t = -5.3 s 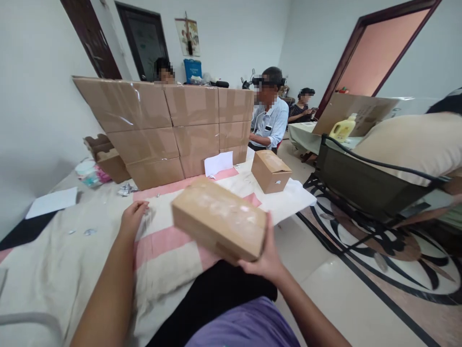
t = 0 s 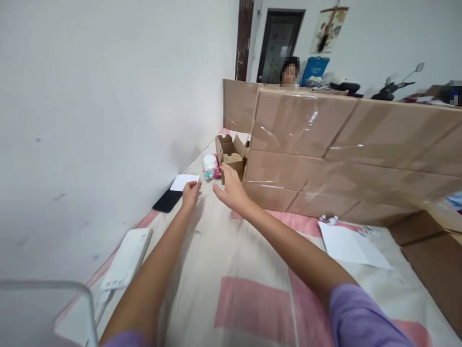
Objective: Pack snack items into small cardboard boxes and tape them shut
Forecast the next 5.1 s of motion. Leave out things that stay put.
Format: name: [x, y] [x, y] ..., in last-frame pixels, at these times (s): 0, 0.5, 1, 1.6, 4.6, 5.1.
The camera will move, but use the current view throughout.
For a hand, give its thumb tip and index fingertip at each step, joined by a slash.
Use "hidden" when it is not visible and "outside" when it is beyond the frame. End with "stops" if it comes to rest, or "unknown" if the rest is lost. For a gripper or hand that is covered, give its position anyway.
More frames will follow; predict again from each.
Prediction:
long cardboard box with notched flaps: [231, 157] [231, 153] [181, 138] [282, 304] [305, 299] [308, 299]
colorful wet wipes pack with white lid: [211, 168] [189, 170] [143, 174] outside outside outside
right hand: [216, 184]/[218, 167] [218, 163]/[220, 166] [181, 181]/[189, 187] outside [327, 322]/[324, 281] [329, 325]/[326, 288]

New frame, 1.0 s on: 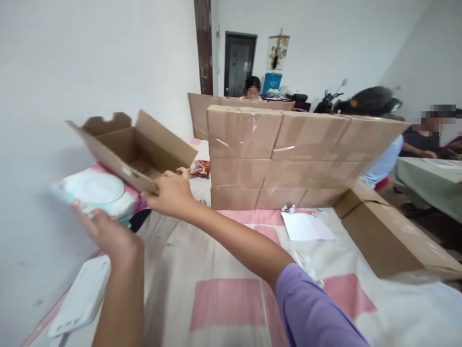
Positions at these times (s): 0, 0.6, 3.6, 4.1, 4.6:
long cardboard box with notched flaps: [135, 154] [240, 283] [259, 275] [261, 274] [261, 280]
colorful wet wipes pack with white lid: [97, 194] [235, 345] outside stops
left hand: [100, 210]/[79, 195] outside unknown
right hand: [141, 195]/[151, 200] [271, 327]/[280, 319] [279, 290]/[276, 258] [280, 292]/[277, 263] [284, 299]/[279, 272]

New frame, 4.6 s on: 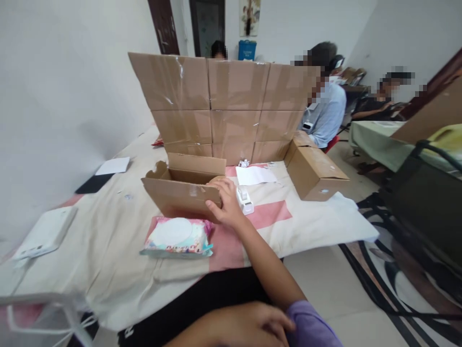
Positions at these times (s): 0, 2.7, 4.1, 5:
long cardboard box with notched flaps: [185, 189] [186, 203] [187, 210] [180, 212]
colorful wet wipes pack with white lid: [178, 236] [191, 164] hidden [185, 181]
left hand: outside/[298, 338] [184, 173]/[187, 138] unknown
right hand: [205, 202]/[205, 187] [233, 192]/[228, 191] [230, 191]/[229, 191] [227, 190]/[228, 186]

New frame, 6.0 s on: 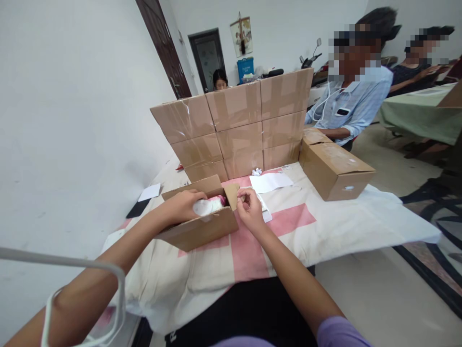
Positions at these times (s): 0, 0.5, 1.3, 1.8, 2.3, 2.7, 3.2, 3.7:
colorful wet wipes pack with white lid: [207, 205] [210, 211] [201, 215] hidden hidden hidden hidden hidden
left hand: [206, 216]/[207, 205] [206, 218]/[209, 210] [190, 202]/[191, 198] [182, 212]/[181, 202] [183, 212]/[181, 209] [185, 217]/[182, 210] [181, 216]/[182, 211] [221, 226]/[216, 207]
right hand: [239, 201]/[239, 196] [239, 200]/[239, 196] [222, 215]/[220, 216] [228, 212]/[231, 215] [233, 212]/[223, 207] [232, 208]/[224, 211] [233, 208]/[224, 211] [231, 207]/[225, 203]

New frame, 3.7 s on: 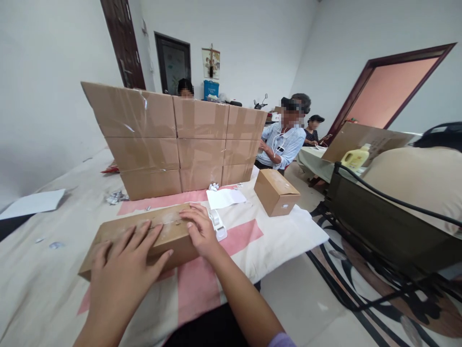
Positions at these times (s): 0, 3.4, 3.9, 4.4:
long cardboard box with notched flaps: [143, 239] [148, 227] [148, 228] [150, 222]
left hand: [169, 250]/[165, 225] [167, 236]/[162, 213] [165, 234]/[161, 212] [164, 227]/[162, 209]
right hand: [187, 224]/[179, 220] outside outside/[183, 339] [232, 211]/[234, 216]

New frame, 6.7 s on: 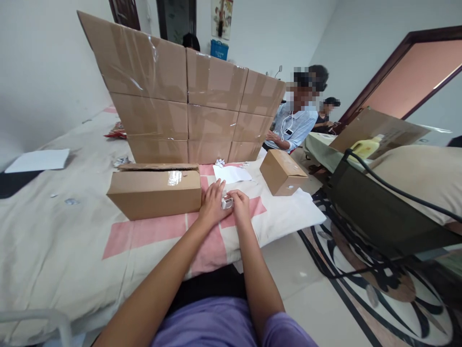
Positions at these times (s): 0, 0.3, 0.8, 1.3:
right hand: [231, 193]/[229, 196] [232, 192]/[230, 198] [230, 197]/[228, 198] [233, 204]/[229, 207]

